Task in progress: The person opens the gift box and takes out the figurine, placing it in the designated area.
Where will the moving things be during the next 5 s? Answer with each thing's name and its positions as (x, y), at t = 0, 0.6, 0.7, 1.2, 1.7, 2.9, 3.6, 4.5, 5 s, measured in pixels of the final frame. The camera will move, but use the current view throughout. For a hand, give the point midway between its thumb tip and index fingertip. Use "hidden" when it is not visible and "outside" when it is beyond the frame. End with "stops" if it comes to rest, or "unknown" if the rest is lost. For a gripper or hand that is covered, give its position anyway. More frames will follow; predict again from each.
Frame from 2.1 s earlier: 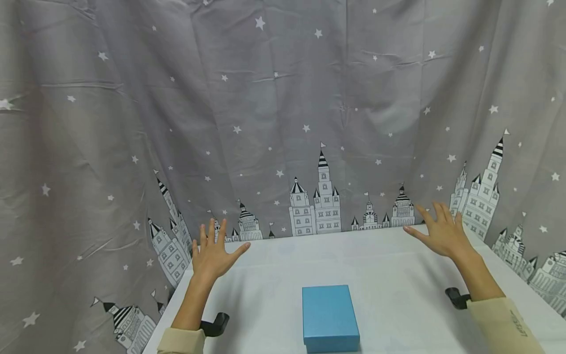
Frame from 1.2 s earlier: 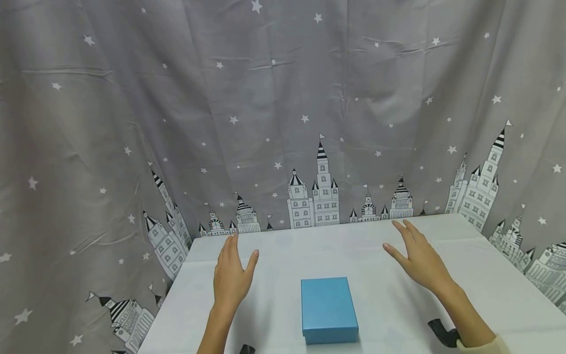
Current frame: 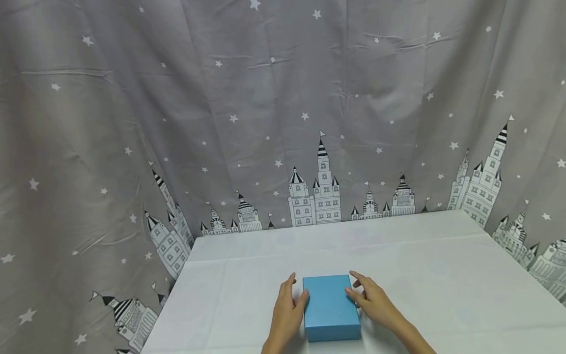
blue gift box lid: (330, 302) (330, 302) (330, 302) (330, 302) (330, 300) (319, 281) (302, 271) (290, 268) (283, 270)
left hand: (290, 279) (297, 282) (297, 282) (297, 283) (297, 282) (285, 264) (272, 265) (263, 265) (256, 272)
right hand: (336, 280) (334, 282) (334, 283) (334, 284) (334, 283) (325, 263) (311, 260) (297, 269) (295, 272)

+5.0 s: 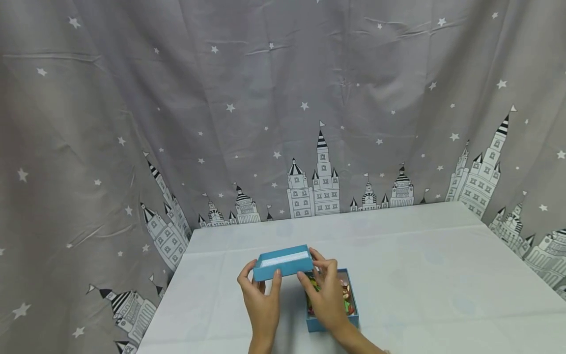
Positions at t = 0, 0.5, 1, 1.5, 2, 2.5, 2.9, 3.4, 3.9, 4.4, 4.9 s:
blue gift box lid: (283, 264) (277, 268) (256, 288) (257, 297) (259, 302) stops
left hand: (256, 265) (252, 279) (232, 299) (232, 305) (238, 311) (241, 318) (242, 319) (241, 316) (233, 305) (249, 276) (288, 277)
right hand: (295, 266) (292, 279) (270, 298) (265, 301) (268, 310) (269, 318) (268, 321) (268, 324) (265, 327) (289, 296) (333, 274)

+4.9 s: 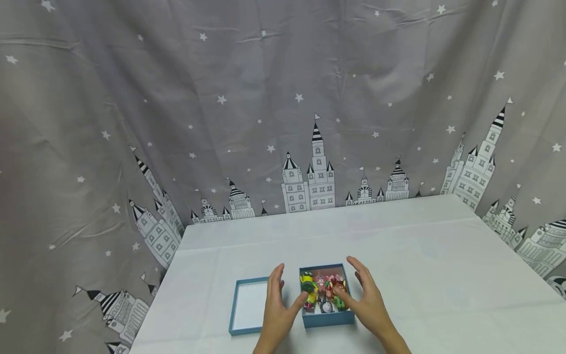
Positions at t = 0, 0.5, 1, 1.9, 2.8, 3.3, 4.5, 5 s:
left hand: (284, 275) (303, 289) unknown
right hand: (329, 271) (328, 286) (328, 286) (332, 281) (326, 289) (326, 291) (325, 285) (324, 282)

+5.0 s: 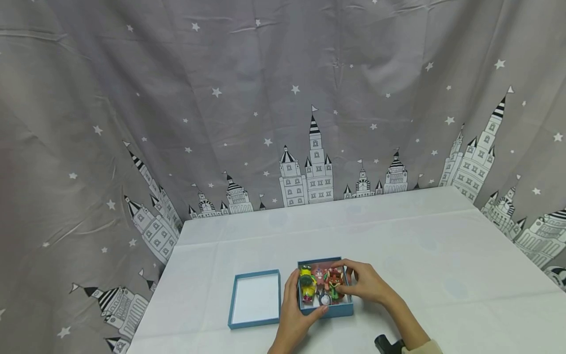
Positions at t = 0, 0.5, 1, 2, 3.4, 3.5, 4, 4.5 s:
orange fox figurine in green shirt: (334, 283) (334, 284) (333, 283) (345, 270) (374, 271) stops
right hand: (322, 276) (322, 277) (322, 277) (336, 262) (362, 261) (361, 262) (361, 263) (363, 255)

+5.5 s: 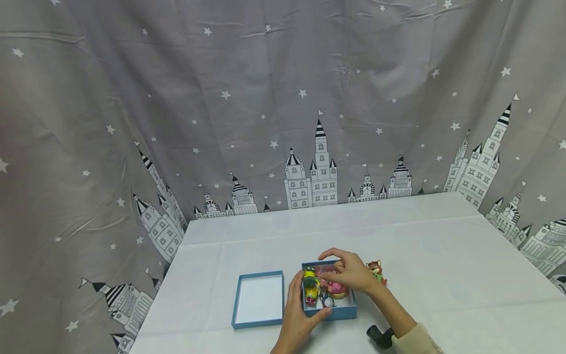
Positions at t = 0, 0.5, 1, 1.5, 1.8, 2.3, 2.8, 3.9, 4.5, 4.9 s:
yellow and green minion figurine: (310, 278) (310, 278) (310, 277) (311, 277) (310, 276) (318, 270) (369, 252) (403, 269) stops
right hand: (310, 267) (300, 273) (300, 275) (300, 275) (301, 274) (309, 268) (359, 252) (392, 267) stops

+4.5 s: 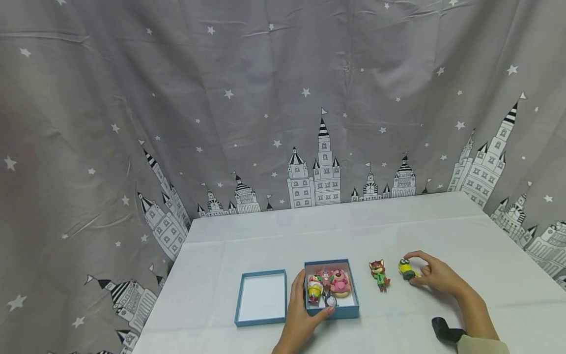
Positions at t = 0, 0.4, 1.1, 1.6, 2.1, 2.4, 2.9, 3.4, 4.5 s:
right hand: (395, 268) (397, 264) (362, 250) (321, 266) (316, 271) (315, 273) (320, 268) (322, 270) (315, 275)

